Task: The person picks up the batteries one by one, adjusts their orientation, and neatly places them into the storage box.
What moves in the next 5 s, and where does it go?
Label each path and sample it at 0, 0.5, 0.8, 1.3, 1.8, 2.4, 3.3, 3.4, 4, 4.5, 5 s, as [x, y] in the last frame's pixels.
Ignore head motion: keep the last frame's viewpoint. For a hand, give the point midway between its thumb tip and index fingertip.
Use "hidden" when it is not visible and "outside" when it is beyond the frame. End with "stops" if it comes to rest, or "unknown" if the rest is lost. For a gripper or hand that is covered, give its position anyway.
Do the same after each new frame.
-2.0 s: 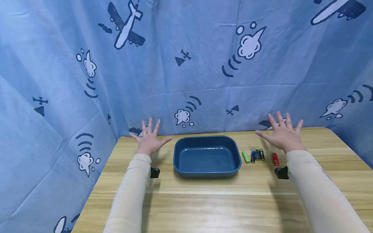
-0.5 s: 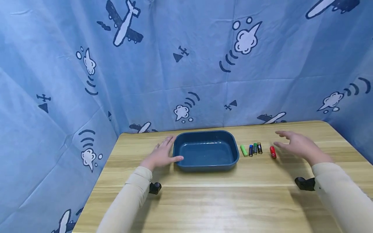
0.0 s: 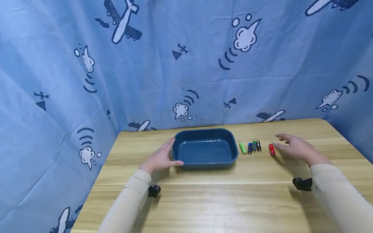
red battery: [272, 150] [272, 150] [272, 150] [272, 150] [272, 149] [273, 142] [260, 136] [258, 136] [250, 131] [241, 131] [232, 130]
right hand: [280, 140] [278, 147] [277, 148] [276, 149] [275, 149] [277, 143] [263, 136] [262, 136] [254, 132] [246, 131] [237, 131]

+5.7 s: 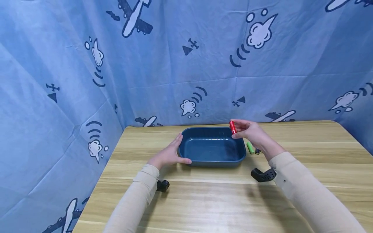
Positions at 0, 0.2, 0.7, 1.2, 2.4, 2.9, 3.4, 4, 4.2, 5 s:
red battery: [233, 127] [230, 127] [223, 125] [218, 123] [208, 131] [201, 133] [201, 132] [196, 139] stops
right hand: [237, 128] [235, 128] [228, 126] [222, 125] [213, 132] [206, 134] [205, 133] [201, 139] stops

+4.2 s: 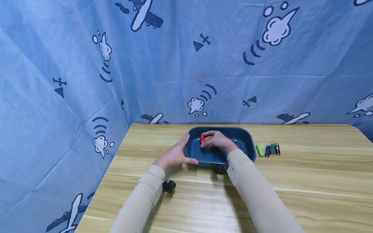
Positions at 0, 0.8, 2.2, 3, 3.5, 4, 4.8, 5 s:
red battery: [202, 139] [200, 139] [196, 145] stops
right hand: [207, 140] [206, 140] [202, 146] [201, 146] [201, 146] [201, 146] [233, 117] [255, 119]

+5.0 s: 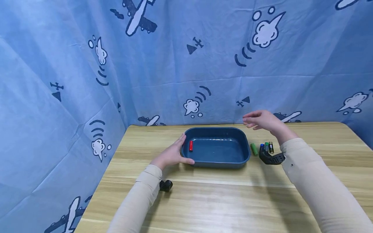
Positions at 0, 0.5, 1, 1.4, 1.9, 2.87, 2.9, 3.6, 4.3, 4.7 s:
black and gold battery: [271, 148] [271, 148] [271, 148] [272, 147] [272, 147] [274, 144] [274, 144] [269, 141] [258, 132] [245, 129]
right hand: [248, 118] [273, 134] [275, 144] [275, 147] [275, 147] [278, 145] [278, 145] [273, 141] [261, 133] [250, 129]

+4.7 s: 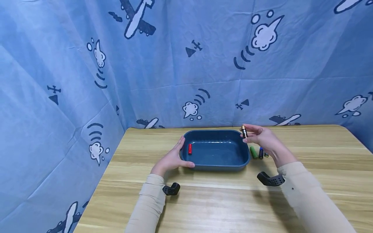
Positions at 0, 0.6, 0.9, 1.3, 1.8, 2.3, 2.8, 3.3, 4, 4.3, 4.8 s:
black and gold battery: [244, 132] [235, 131] [229, 129] [222, 130] [214, 133] [209, 136] [204, 140] [201, 144] [198, 145] [196, 147] [194, 148]
right hand: [249, 132] [239, 131] [234, 129] [227, 130] [220, 133] [214, 136] [210, 140] [206, 144] [203, 146] [201, 148] [199, 149]

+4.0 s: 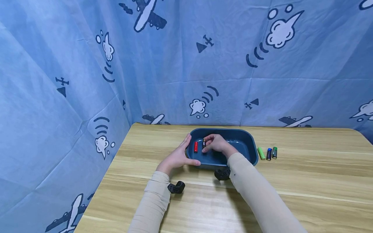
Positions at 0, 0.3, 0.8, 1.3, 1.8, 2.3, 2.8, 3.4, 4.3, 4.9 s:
dark green and silver battery: [274, 153] [274, 153] [274, 153] [274, 153] [274, 153] [274, 153] [274, 153] [274, 153] [275, 153] [281, 147]
right hand: [209, 145] [207, 146] [205, 147] [204, 147] [206, 148] [206, 147] [231, 123] [280, 147] [278, 153] [283, 148]

